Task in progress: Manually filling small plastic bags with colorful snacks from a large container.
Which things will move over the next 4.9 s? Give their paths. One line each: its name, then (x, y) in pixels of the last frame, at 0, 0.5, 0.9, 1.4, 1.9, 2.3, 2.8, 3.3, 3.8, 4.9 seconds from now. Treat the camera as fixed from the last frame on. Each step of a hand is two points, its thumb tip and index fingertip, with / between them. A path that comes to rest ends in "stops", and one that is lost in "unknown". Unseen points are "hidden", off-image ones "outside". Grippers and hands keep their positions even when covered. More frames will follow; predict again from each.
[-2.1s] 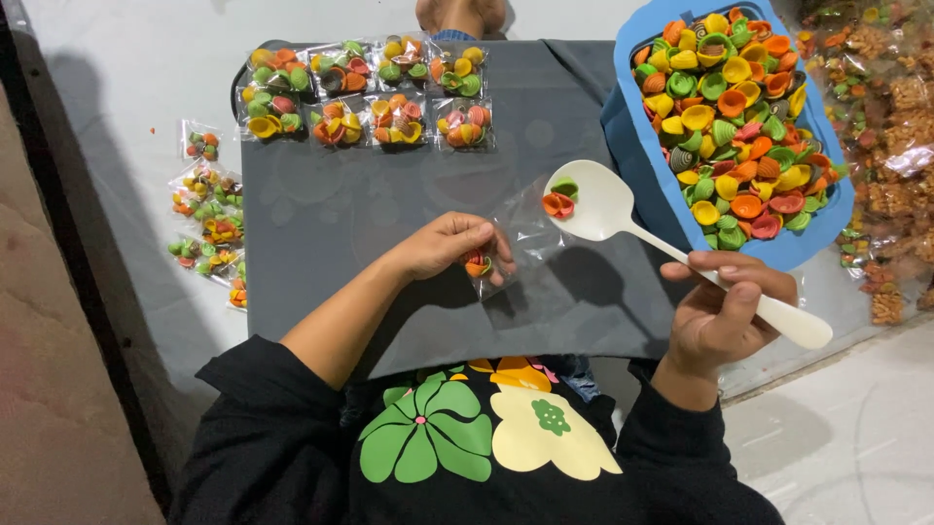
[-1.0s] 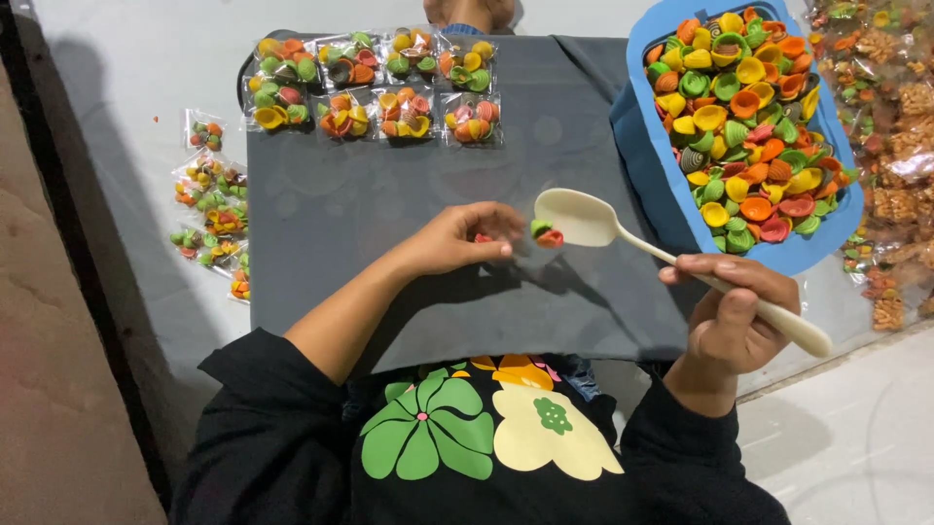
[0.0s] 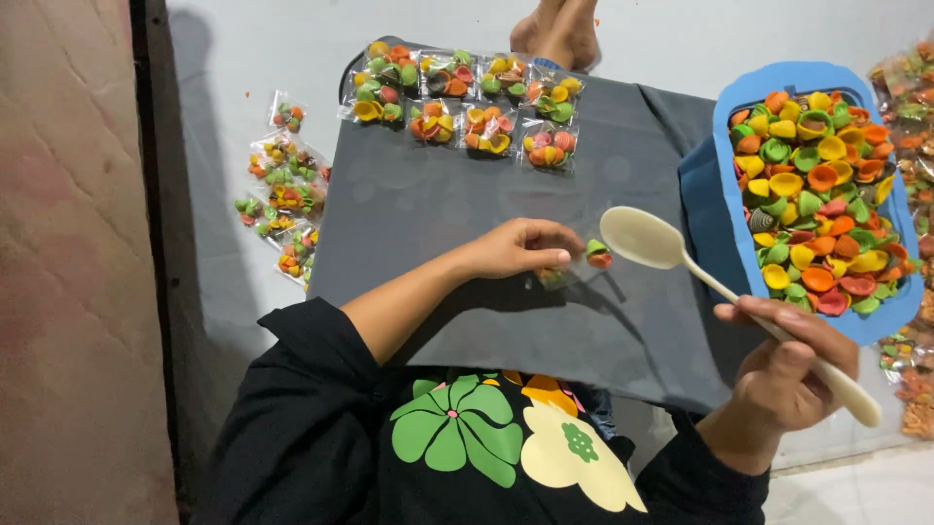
white plastic spoon: (698, 271) (762, 274) (796, 286) (753, 268) (665, 104) (596, 76) (619, 115) (597, 125) (618, 124) (687, 218)
small clear bag of colorful snacks: (572, 264) (552, 199) (554, 200) (564, 194) (513, 134) (531, 164) (463, 99) (517, 56) (509, 110) (504, 206)
left hand: (563, 260)/(580, 252) (541, 211)/(551, 184) (545, 226)/(560, 174) (544, 230)/(559, 191) (518, 180)/(511, 134) (531, 196)/(536, 157) (475, 123)/(475, 96) (524, 82)/(529, 66) (515, 136)/(518, 108) (505, 233)/(521, 195)
right hand: (805, 349)/(797, 318) (886, 391)/(883, 355) (918, 411)/(907, 369) (849, 355)/(841, 339) (661, 176)/(639, 154) (570, 137)/(574, 141) (654, 111)/(639, 116) (634, 122)/(616, 126) (690, 125)/(663, 135) (750, 289)/(748, 273)

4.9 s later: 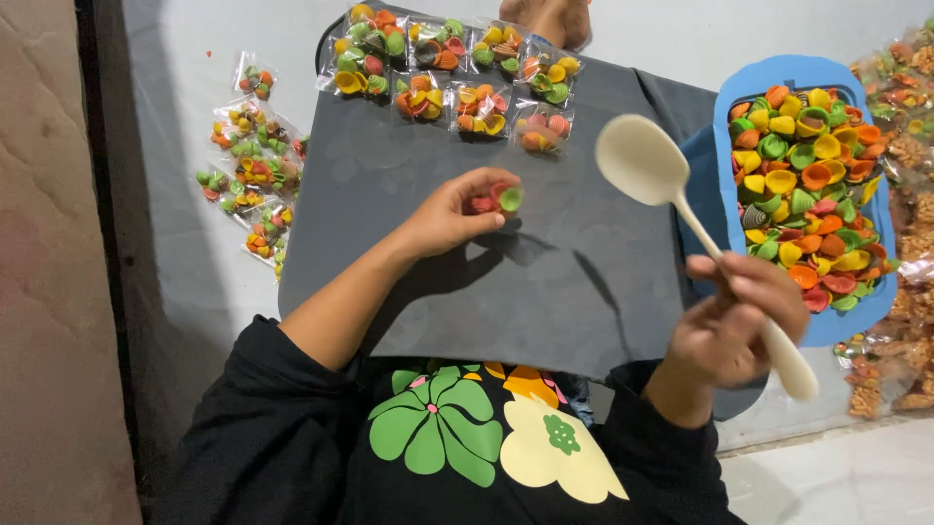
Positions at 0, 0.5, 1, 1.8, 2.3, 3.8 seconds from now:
white plastic spoon: (692, 222) (930, 408) outside (928, 405) outside (708, 260)
small clear bag of colorful snacks: (498, 195) (496, 182) (496, 190) (487, 187) (483, 192) (527, 243)
left hand: (498, 224)/(516, 184) (500, 204)/(506, 163) (493, 209)/(504, 183) (484, 213)/(496, 174) (477, 212)/(489, 176) (515, 267)/(537, 227)
right hand: (751, 298)/(752, 282) outside outside outside outside (820, 321)/(800, 309)

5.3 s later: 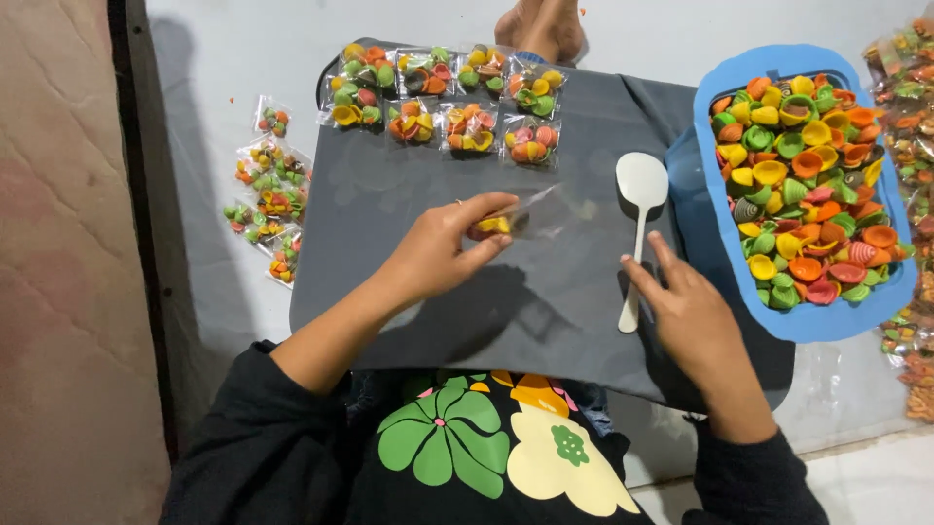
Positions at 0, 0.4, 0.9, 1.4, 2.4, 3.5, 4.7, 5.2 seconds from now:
small clear bag of colorful snacks: (508, 223) (530, 219) (523, 221) (531, 237) (529, 239) (555, 197) (520, 196) (354, 167)
left hand: (504, 244)/(510, 200) (539, 240)/(539, 212) (540, 242)/(543, 214) (524, 217)/(524, 210) (511, 213)/(528, 204) (536, 235)/(541, 183) (496, 205)/(488, 171) (326, 167)/(312, 144)
right hand: (655, 289)/(623, 259) (566, 236)/(568, 197) (543, 220)/(543, 210) (550, 222)/(551, 217) (562, 228)/(553, 235) (537, 232)/(565, 197) (537, 237)/(552, 185) (538, 227)/(547, 182)

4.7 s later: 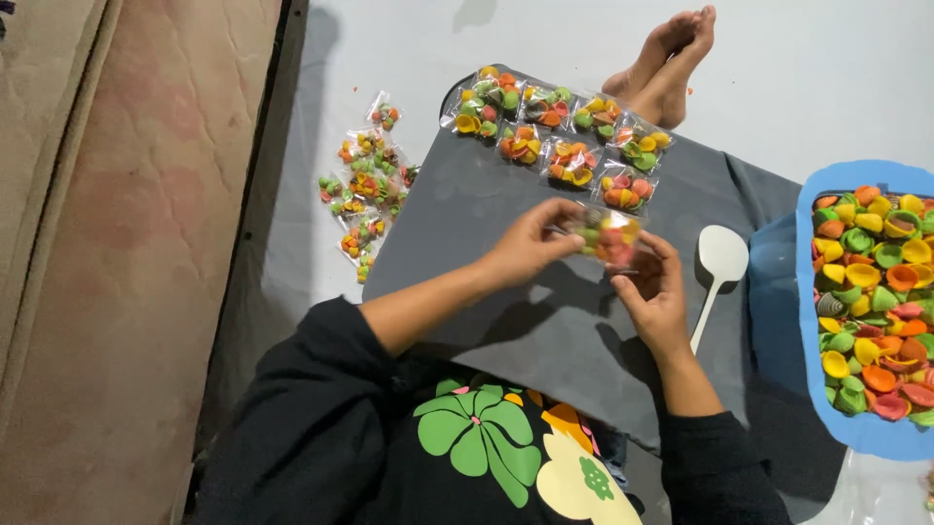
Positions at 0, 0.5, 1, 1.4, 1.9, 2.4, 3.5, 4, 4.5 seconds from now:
small clear bag of colorful snacks: (609, 238) (456, 172) (457, 150) (464, 157) (459, 158) stops
left hand: (581, 241)/(581, 208) (432, 165)/(426, 141) (430, 147)/(429, 130) (446, 151)/(441, 127) (462, 161)/(436, 114) (578, 327)/(616, 275) (599, 318)/(617, 302) (599, 317)/(615, 302) (603, 296)/(620, 272)
right hand: (614, 280)/(642, 237) (616, 272)/(637, 232) (613, 272)/(631, 236) (679, 349)/(720, 303) unknown

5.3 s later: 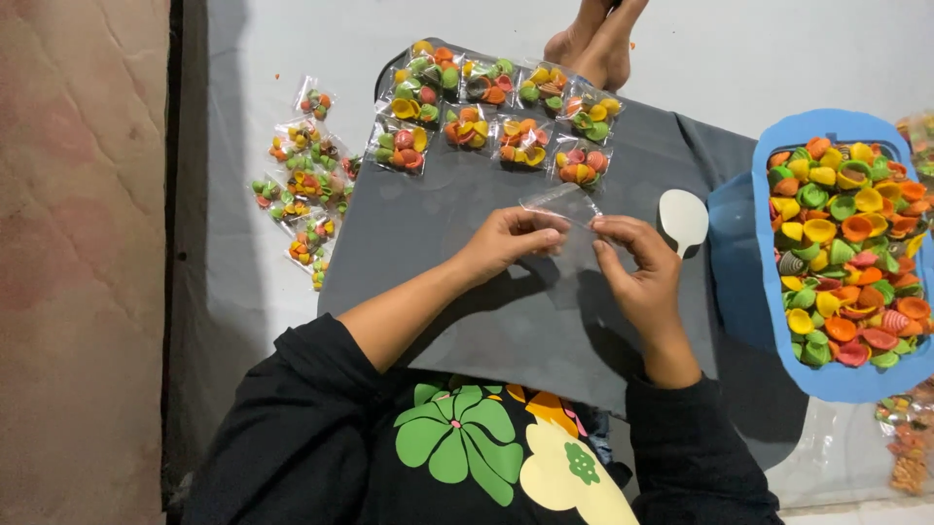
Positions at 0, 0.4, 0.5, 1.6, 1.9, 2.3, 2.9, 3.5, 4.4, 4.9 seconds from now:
small empty clear plastic bag: (563, 216) (566, 233) (567, 233) (571, 226) (556, 232) (558, 233) (575, 222) (578, 238) (583, 253) (567, 241)
left hand: (558, 236)/(563, 222) (554, 226)/(552, 220) (556, 228)/(552, 223) (566, 234)/(567, 221) (555, 219)/(547, 222) (555, 234)/(551, 234) (554, 238)/(555, 228) (553, 231)/(557, 224) (564, 253)/(592, 226) (541, 221)/(583, 213)
right hand: (597, 239)/(597, 224) (596, 239)/(620, 195) (589, 241)/(617, 191) (562, 248)/(596, 198) (579, 239)/(615, 193) (556, 232)/(562, 216) (592, 223)/(590, 225) (568, 264)/(569, 234) (575, 288)/(578, 235) (623, 292)/(637, 243)

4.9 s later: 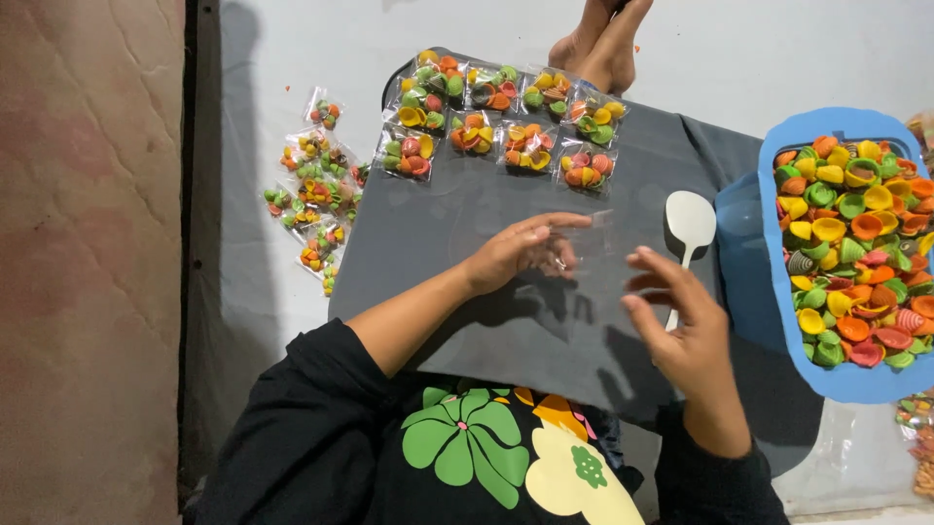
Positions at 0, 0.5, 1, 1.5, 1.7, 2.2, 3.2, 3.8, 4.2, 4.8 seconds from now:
white plastic spoon: (686, 260) (686, 260) (702, 265) (686, 306) (722, 324) (806, 349) (928, 385) outside outside (765, 323)
left hand: (542, 226)/(584, 217) (538, 217)/(580, 210) (537, 217)/(576, 211) (538, 225)/(578, 217) (537, 225)/(576, 219) (525, 216)/(564, 212) (527, 229)/(567, 225) (529, 223)/(567, 220) (533, 235)/(572, 235) (538, 229)/(578, 239)
right hand: (625, 295)/(638, 246) (657, 304)/(681, 275) (688, 316)/(688, 300) (714, 375)/(719, 329) (754, 375)/(761, 356) unknown

